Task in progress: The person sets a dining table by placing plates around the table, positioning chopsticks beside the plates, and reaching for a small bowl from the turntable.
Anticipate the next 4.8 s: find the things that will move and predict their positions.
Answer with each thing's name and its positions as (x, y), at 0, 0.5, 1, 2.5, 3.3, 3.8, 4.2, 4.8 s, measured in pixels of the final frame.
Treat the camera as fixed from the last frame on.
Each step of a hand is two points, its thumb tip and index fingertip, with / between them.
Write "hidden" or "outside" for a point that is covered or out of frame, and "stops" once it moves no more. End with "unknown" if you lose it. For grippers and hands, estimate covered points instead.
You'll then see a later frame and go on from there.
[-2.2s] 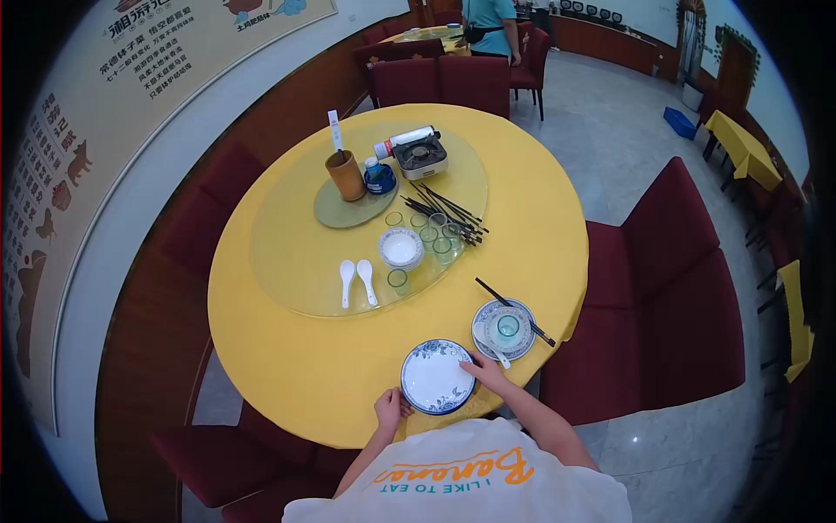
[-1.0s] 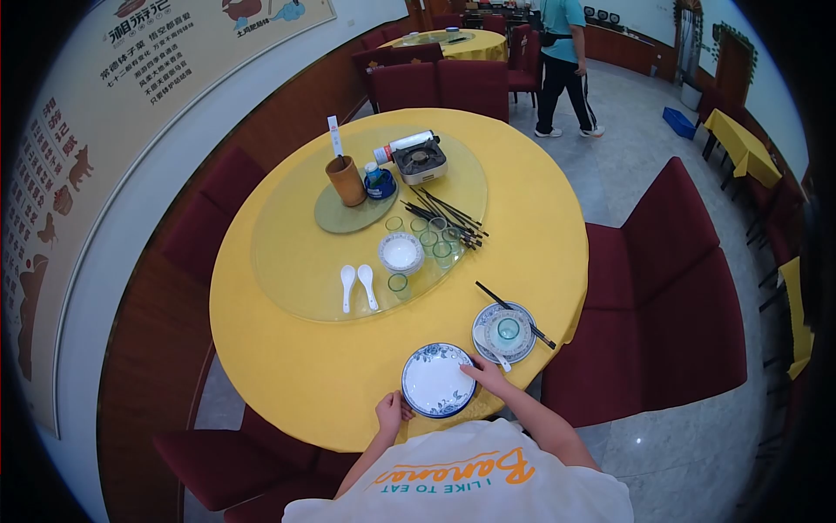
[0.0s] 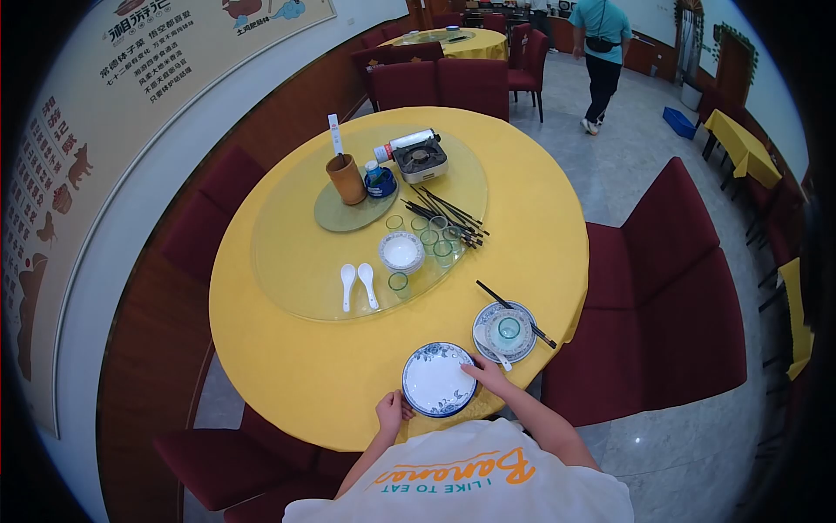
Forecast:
right hand: (462, 367)/(462, 359) (482, 388)/(488, 376) (513, 414)/(510, 414) (460, 376)/(465, 367) stops

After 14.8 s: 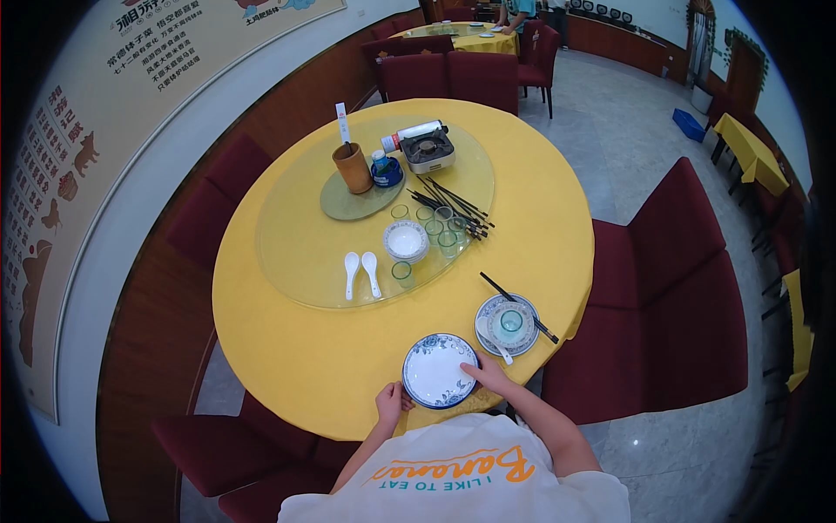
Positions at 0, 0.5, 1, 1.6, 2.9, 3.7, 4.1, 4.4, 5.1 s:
left hand: (397, 382)/(406, 391) (398, 382)/(406, 391) (398, 382)/(406, 391) (398, 381)/(406, 391) (418, 381)/(407, 389) stops

